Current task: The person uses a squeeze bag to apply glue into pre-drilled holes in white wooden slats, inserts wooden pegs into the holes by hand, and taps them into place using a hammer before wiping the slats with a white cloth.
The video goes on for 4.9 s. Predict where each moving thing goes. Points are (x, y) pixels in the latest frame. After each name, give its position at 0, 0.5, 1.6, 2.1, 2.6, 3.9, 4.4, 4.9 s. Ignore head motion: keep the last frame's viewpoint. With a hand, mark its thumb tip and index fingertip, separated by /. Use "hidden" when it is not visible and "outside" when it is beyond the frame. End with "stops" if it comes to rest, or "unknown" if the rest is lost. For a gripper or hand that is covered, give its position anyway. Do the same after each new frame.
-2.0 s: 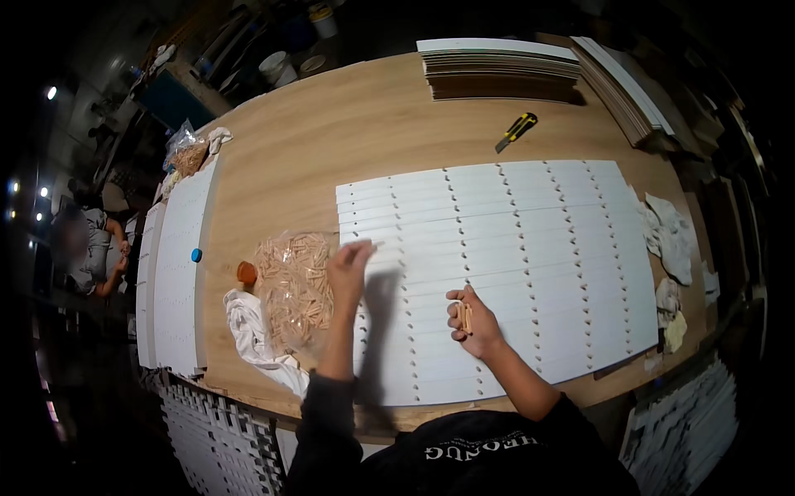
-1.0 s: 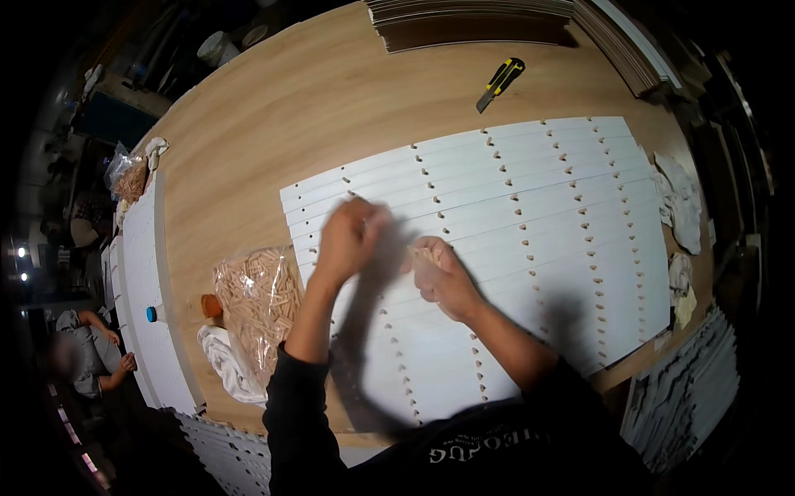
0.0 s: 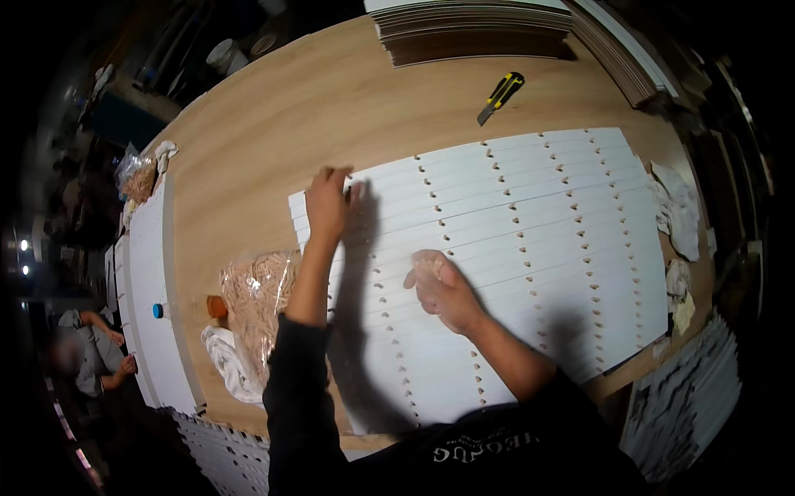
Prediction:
handful of wooden pegs: (430, 268) (412, 279) (408, 287) (417, 296) (424, 301) (417, 317) (410, 324) (419, 334)
left hand: (354, 179)/(351, 172) (376, 271)/(375, 269) (352, 248)/(354, 247) (306, 194)/(300, 200) (310, 188)/(301, 193) (305, 201)/(298, 205) (303, 194)/(304, 195) (304, 189)/(301, 190)
right hand: (417, 269)/(414, 261) (392, 284)/(394, 281) (398, 283)/(391, 287) (413, 284)/(399, 287) (417, 296)/(411, 301) (411, 316)/(405, 320) (400, 323)/(394, 327) (410, 335)/(401, 341)

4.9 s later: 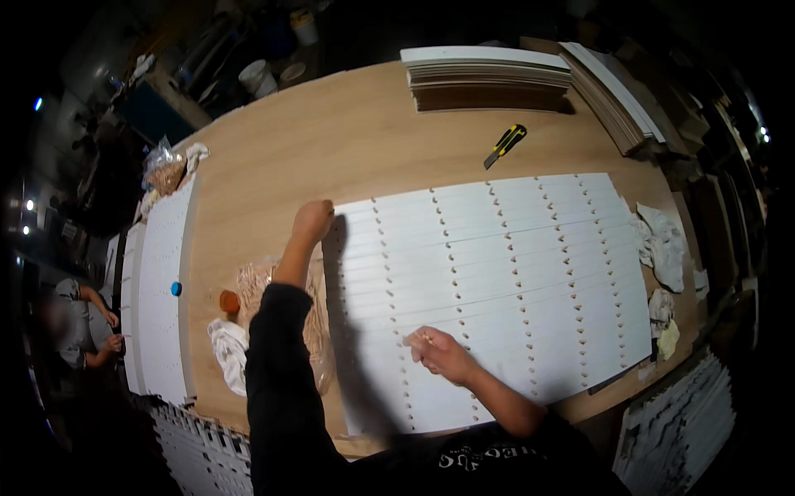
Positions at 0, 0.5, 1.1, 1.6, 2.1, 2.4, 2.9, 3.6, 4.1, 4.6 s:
handful of wooden pegs: (421, 341) (421, 345) (418, 346) (416, 346) (414, 323) (407, 317) (418, 317) (447, 338) (438, 329) (424, 336)
left hand: (329, 212)/(326, 212) (320, 229)/(316, 228) (326, 216)/(325, 218) (330, 220)/(326, 219) (328, 223)/(323, 223) (323, 223)/(319, 224) (333, 225)/(327, 225) (423, 335)/(425, 327) (329, 231)/(327, 235) (345, 230)/(333, 224)
right hand: (414, 340)/(404, 347) (416, 347)/(406, 352) (413, 346)/(407, 350) (410, 347)/(404, 351) (405, 320)/(404, 320) (403, 313)/(399, 311) (404, 316)/(401, 312) (431, 327)/(430, 335) (425, 327)/(433, 345) (412, 338)/(415, 344)

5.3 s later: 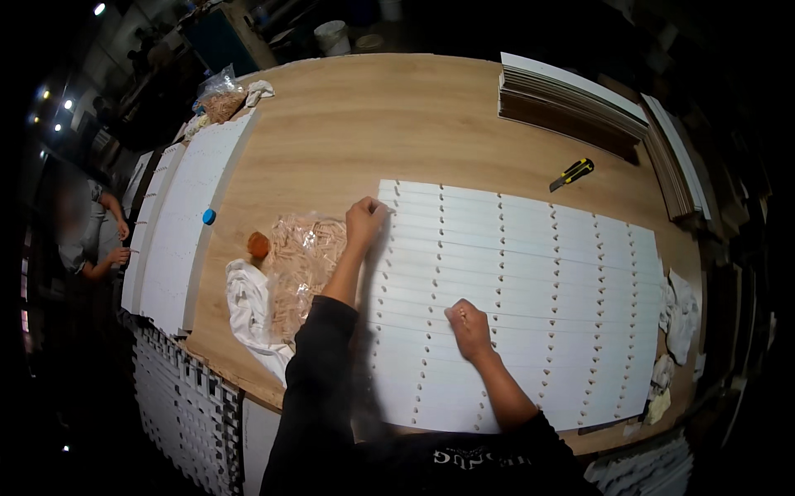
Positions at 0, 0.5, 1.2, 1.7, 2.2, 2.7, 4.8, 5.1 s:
handful of wooden pegs: (462, 317) (462, 313) (450, 305) (459, 315) (458, 316) (444, 310) hidden hidden
hammer with wooden handle: hidden hidden hidden hidden hidden hidden (612, 445) (550, 426)
wooden peg: hidden hidden (437, 290) (390, 222) (392, 218) hidden hidden hidden
left hand: (382, 207)/(380, 212) (392, 214)/(390, 210) (427, 275)/(427, 272) (387, 220)/(379, 220) (393, 221)/(387, 220) (308, 389)/(296, 385) (390, 429)/(390, 417) (505, 457)/(524, 415)
right hand: (447, 311)/(453, 319) (458, 314)/(453, 309) (449, 305)/(443, 299) (453, 309)/(451, 315) (451, 310)/(451, 314) (439, 297)/(441, 313) (613, 439)/(601, 438) (545, 439)/(536, 405)

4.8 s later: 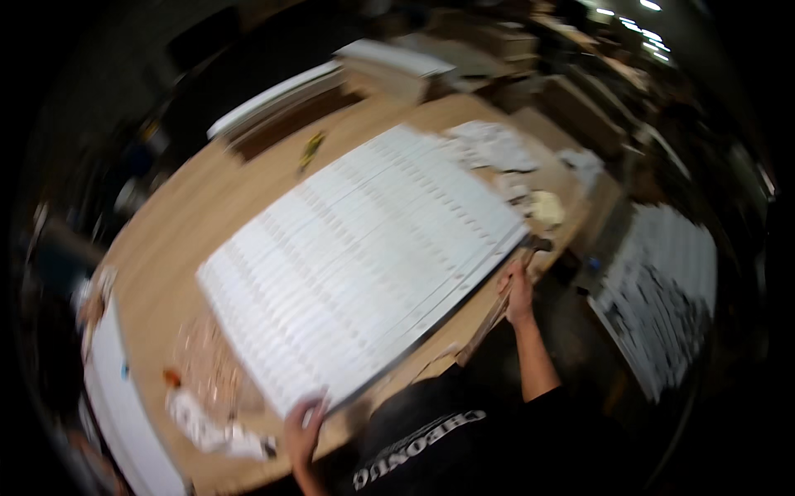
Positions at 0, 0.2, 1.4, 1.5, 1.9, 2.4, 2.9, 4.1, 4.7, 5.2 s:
hammer with wooden handle: (522, 267) (393, 299) (306, 461) (306, 459) (310, 448) (311, 441) (315, 439) (310, 437) stops
left hand: (326, 412)/(321, 405) (397, 352)/(368, 311) (304, 447)/(302, 450) (305, 448)/(303, 449) (311, 443)/(297, 437) (314, 433)/(298, 429) stops
right hand: (516, 262)/(505, 273) (389, 308)/(369, 297) (353, 393)/(318, 351) (355, 392)/(317, 352) (357, 389)/(316, 352) stops

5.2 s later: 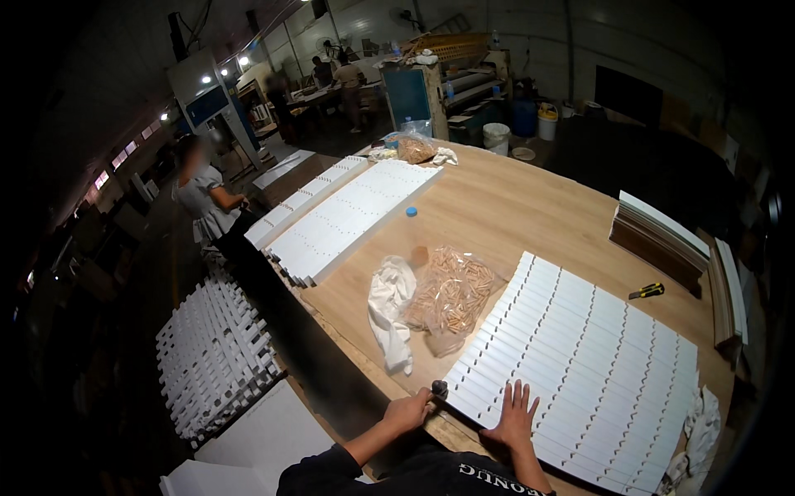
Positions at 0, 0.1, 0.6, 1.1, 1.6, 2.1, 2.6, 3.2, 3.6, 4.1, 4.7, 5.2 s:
hammer with wooden handle: (425, 402) (425, 401) (425, 401) (424, 401) (423, 402) (423, 402) (423, 401) (423, 402) (426, 400) (419, 386) (425, 394) (435, 414)
left hand: (431, 406)/(426, 395) (430, 406)/(426, 395) (430, 406)/(425, 396) (431, 405)/(426, 396) (430, 406)/(426, 394) (429, 406)/(425, 395) (429, 406)/(425, 395) (430, 409)/(424, 396) (431, 403)/(427, 392) (426, 388)/(426, 375) (434, 400)/(436, 386) (444, 420)/(442, 404)

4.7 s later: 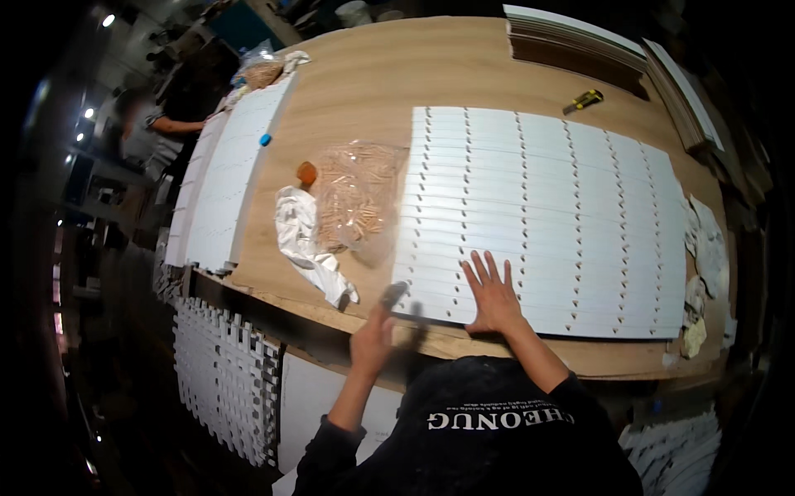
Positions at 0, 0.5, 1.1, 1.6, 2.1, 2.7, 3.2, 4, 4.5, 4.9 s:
hammer with wooden handle: (381, 319) (407, 330) (407, 330) (402, 310) (381, 309) (381, 289) (388, 270) (401, 258) (411, 263) (383, 244)
left hand: (394, 321)/(388, 304) (419, 333)/(409, 315) (422, 339)/(415, 342) (410, 323)/(403, 323) (386, 317)/(381, 321) (386, 300)/(379, 301) (389, 280)/(384, 280) (403, 268)/(392, 270) (410, 273)/(400, 272) (386, 258)/(385, 260)

